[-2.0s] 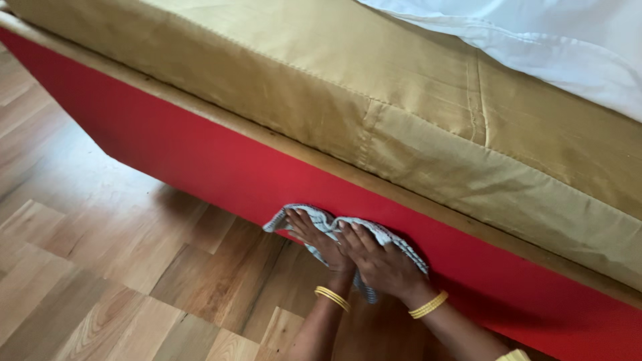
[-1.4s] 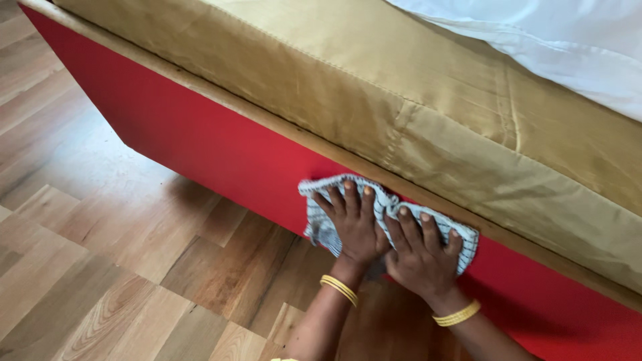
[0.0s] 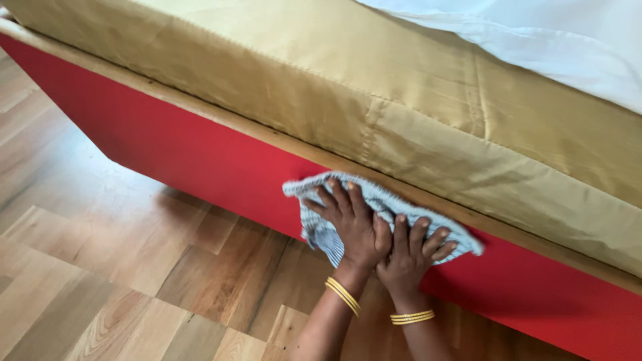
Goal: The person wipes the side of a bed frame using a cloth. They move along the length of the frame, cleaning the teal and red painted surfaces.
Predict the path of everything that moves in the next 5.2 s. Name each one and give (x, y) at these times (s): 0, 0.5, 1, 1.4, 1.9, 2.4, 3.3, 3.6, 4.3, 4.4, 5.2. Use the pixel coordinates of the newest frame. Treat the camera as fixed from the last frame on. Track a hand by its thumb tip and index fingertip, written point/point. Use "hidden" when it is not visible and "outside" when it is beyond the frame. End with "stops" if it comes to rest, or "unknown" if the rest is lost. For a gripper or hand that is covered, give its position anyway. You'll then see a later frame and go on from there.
blue and white striped cloth: (375, 218) (308, 204) (318, 230) (355, 213) (303, 195) (330, 228) (341, 194) (302, 189) (410, 239) (429, 247) (439, 251)
left hand: (378, 212)/(348, 183) (298, 194)/(262, 169) (306, 218)/(272, 205) (355, 205)/(325, 177) (295, 184)/(260, 157) (331, 219)/(298, 199) (347, 197)/(345, 173) (300, 183)/(289, 159) (418, 251)/(417, 223) (439, 260)/(439, 233) (432, 257)/(446, 239)
right hand: (378, 234)/(402, 215) (333, 215)/(313, 194) (338, 242)/(322, 223) (376, 241)/(377, 214) (328, 218)/(315, 194) (351, 248)/(349, 229) (342, 218)/(357, 191) (318, 215)/(314, 189) (415, 258)/(438, 240) (435, 264)/(463, 249) (444, 261)/(505, 269)

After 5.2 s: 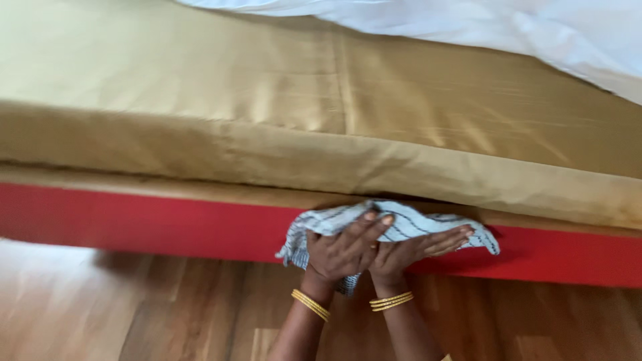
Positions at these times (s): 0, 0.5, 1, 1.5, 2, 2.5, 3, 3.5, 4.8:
blue and white striped cloth: (381, 231) (261, 230) (288, 244) (327, 220) (235, 225) (274, 244) (351, 215) (270, 249) (342, 264)
left hand: (377, 238)/(384, 217) (255, 225)/(212, 210) (269, 246)/(237, 243) (317, 219)/(271, 206) (206, 222)/(160, 211) (251, 239)/(220, 238) (354, 219)/(307, 196) (284, 257)/(220, 243) (341, 269)/(333, 254)
right hand: (389, 239)/(445, 231) (289, 235)/(269, 219) (302, 257)/(287, 237) (341, 235)/(357, 208) (266, 228)/(235, 214) (289, 257)/(271, 235) (365, 227)/(393, 207) (291, 258)/(287, 241) (346, 264)/(354, 249)

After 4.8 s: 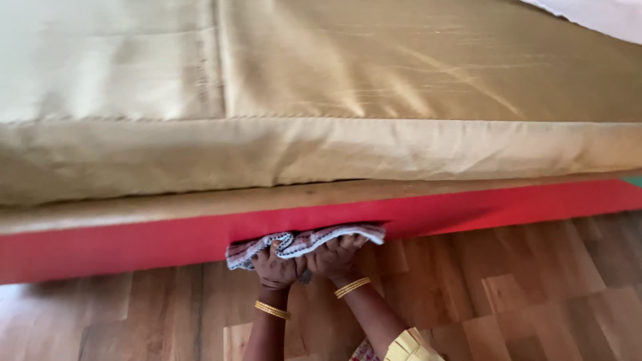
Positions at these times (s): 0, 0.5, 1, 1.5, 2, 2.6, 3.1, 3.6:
blue and white striped cloth: (301, 245) (286, 228) (204, 229) (254, 237) (234, 211) (180, 242) (276, 233) (308, 210)
left hand: (301, 249)/(291, 235) (284, 237)/(269, 220) (200, 226)/(134, 225) (247, 225)/(207, 237) (240, 224)/(135, 212) (132, 231)/(89, 249) (275, 222)/(217, 240) (327, 206)/(227, 208)
right hand: (305, 245)/(311, 228) (289, 234)/(288, 215) (217, 232)/(197, 214) (250, 248)/(231, 235) (275, 219)/(267, 190) (207, 244)/(160, 235) (305, 235)/(300, 215) (346, 193)/(394, 190)

